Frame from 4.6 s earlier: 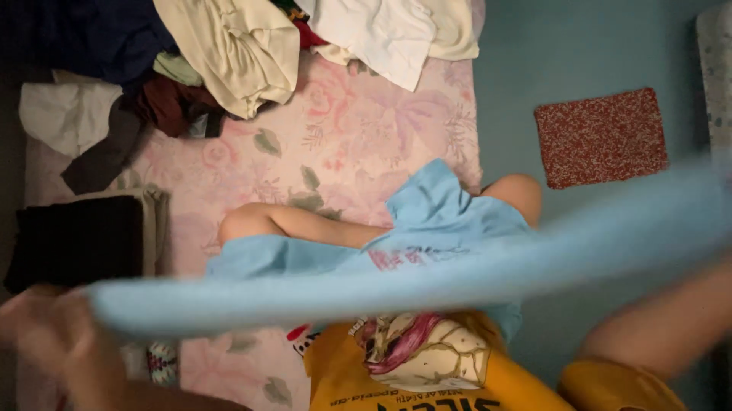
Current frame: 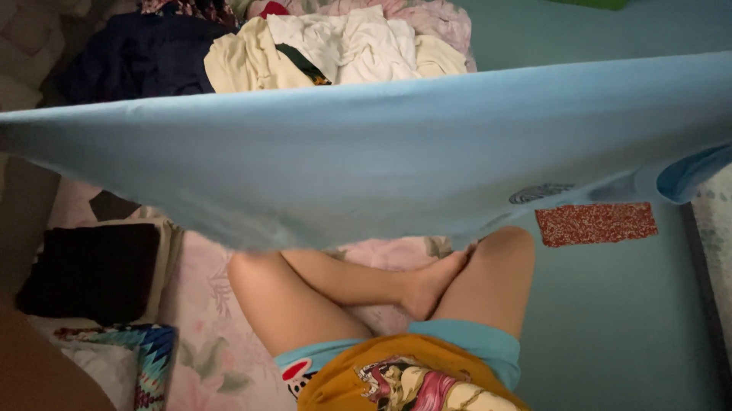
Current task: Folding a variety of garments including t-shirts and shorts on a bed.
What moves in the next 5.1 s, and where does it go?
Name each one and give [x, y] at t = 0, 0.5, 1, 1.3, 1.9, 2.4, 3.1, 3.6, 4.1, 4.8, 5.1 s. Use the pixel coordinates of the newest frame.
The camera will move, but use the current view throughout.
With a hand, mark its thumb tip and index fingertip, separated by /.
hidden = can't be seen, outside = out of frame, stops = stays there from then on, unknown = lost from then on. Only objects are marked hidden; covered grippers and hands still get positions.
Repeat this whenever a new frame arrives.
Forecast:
light blue printed t-shirt: hidden [390, 144] [333, 62] [338, 152] [347, 186] [344, 194] [342, 194] [345, 197] [350, 200] [349, 205] [344, 203]

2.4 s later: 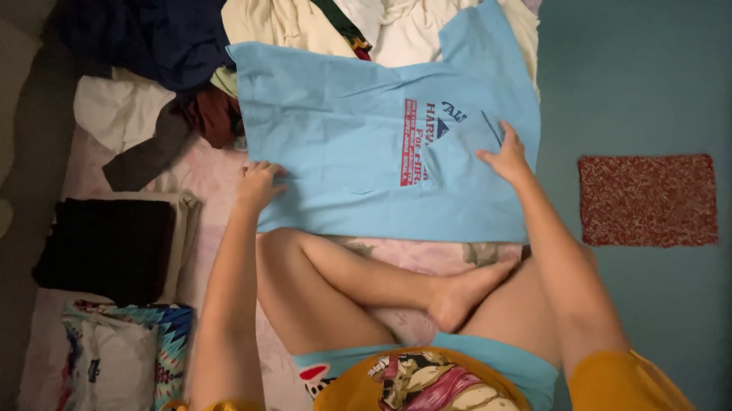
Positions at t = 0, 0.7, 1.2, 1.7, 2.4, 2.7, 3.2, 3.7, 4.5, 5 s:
light blue printed t-shirt: [387, 148] [385, 149] [389, 153] [395, 158] [390, 159] [385, 157] [384, 157] [388, 165] [391, 164] [401, 165]
left hand: [285, 189]/[283, 173] [298, 182]/[296, 180] [306, 190]/[302, 183] [292, 184]/[276, 168] [264, 226]/[267, 240] [258, 220]/[265, 222] [248, 223]/[240, 217] [259, 206]/[250, 183] [281, 189]/[277, 182] [366, 204]/[364, 201]
right hand: [479, 153]/[506, 120] [485, 156]/[504, 146] [505, 155]/[506, 156] [521, 169]/[538, 152] [521, 248]/[528, 232] [529, 241]/[534, 239] [568, 239]/[578, 234] [567, 254]/[584, 230] [511, 177]/[520, 172] [511, 172]/[515, 178]

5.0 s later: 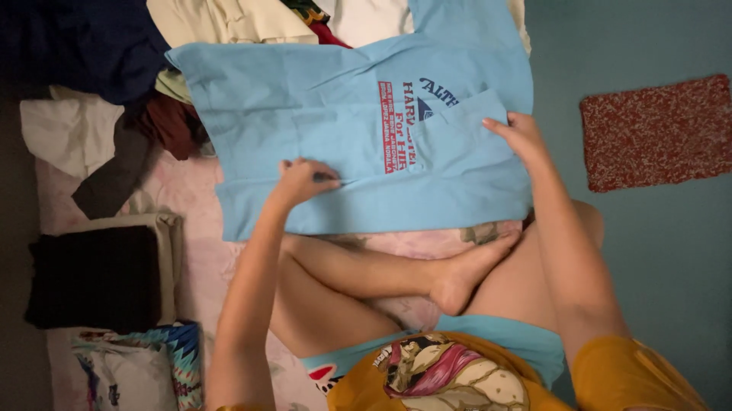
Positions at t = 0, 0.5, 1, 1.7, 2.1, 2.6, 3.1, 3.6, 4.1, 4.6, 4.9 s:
light blue printed t-shirt: [366, 135] [361, 135] [355, 139] [353, 140] [354, 139] [350, 140] [352, 138] [351, 136] [351, 136] [358, 139] [357, 137]
left hand: [334, 185]/[331, 181] [360, 158]/[357, 154] [417, 141]/[415, 136] [424, 204]/[416, 182] [415, 178]/[404, 164] [413, 168]/[406, 163] [421, 197]/[402, 183] [399, 188]/[379, 177] [264, 86]/[269, 46] [216, 72]/[202, 44] [199, 72]/[187, 53]
right hand: [483, 122]/[490, 127] [486, 119]/[487, 113] [508, 146]/[501, 139] [488, 195]/[504, 164] [487, 195]/[507, 164] [487, 166]/[497, 156] [486, 193]/[501, 180] [494, 165]/[515, 136] [475, 10]/outside outside outside

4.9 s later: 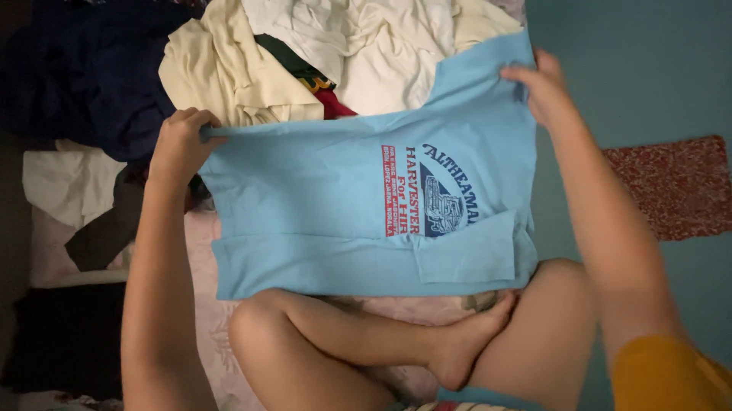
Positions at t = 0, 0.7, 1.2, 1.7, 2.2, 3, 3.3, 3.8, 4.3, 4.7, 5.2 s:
light blue printed t-shirt: [372, 203] [364, 231] [367, 240] [372, 238] [368, 240] [366, 256] [375, 255] [363, 258] [360, 256] stops
left hand: [225, 140]/[215, 125] [220, 201]/[226, 199] [224, 226]/[230, 227] [238, 238]/[239, 241] [232, 254]/[233, 256] [215, 219]/[203, 219] [213, 212]/[203, 214] [297, 215]/[289, 198] [360, 215]/[358, 187] [361, 214]/[361, 186] [413, 260]/[437, 242]
right hand: [503, 73]/[507, 50] [499, 245]/[495, 236] [514, 281]/[500, 269] [499, 303]/[489, 297] [508, 312]/[492, 307] [438, 267]/[424, 261] [377, 240]/[365, 214] [428, 211]/[428, 192] [521, 211]/[526, 205] [531, 199]/[526, 193] [533, 204]/[527, 208]

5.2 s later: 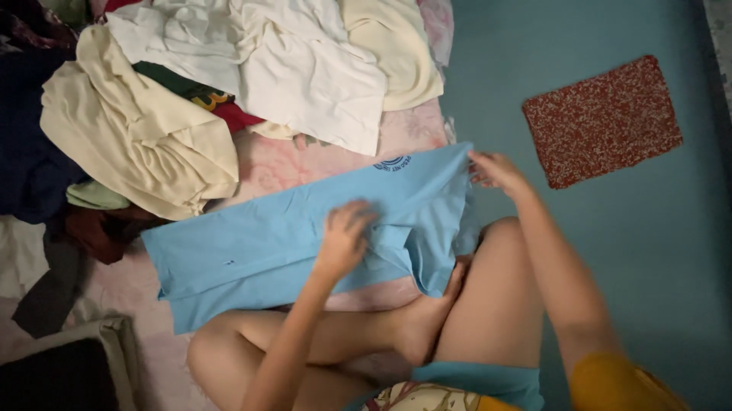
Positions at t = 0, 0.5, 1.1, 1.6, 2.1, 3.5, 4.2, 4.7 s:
left hand: [358, 237]/[374, 214] [383, 247]/[387, 222] [381, 264]/[388, 251] [408, 273]/[387, 256] [400, 271]/[384, 258] [366, 270]/[374, 260] [376, 240]/[383, 227] [378, 252]/[385, 240]
right hand: [470, 153]/[468, 159] [473, 170]/[478, 163] [440, 282]/[440, 270] [437, 291]/[444, 275] [445, 278]/[454, 270] [458, 287]/[444, 276] [445, 284]/[437, 262] [416, 286]/[434, 258]

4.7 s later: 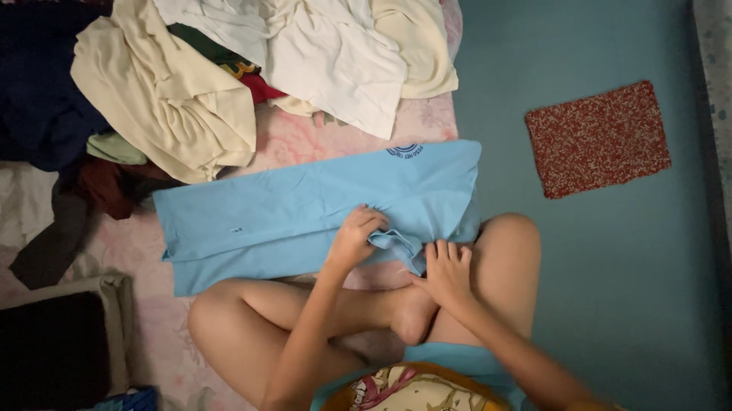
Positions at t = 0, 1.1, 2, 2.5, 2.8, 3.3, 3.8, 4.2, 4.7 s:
left hand: [375, 238]/[383, 227] [367, 185]/[360, 164] [378, 190]/[361, 167] [389, 201]/[390, 174] [418, 233]/[423, 202] [356, 251]/[343, 218] [189, 241]/[168, 232] [164, 254]/[158, 261] [166, 277]/[153, 281]
right hand: [408, 276]/[428, 249] [444, 187]/[455, 167] [447, 179]/[444, 181] [445, 184]/[453, 166] [450, 192]/[458, 169] [377, 217]/[377, 187] [326, 238]/[328, 201] [298, 239]/[293, 207] [296, 239]/[290, 208]

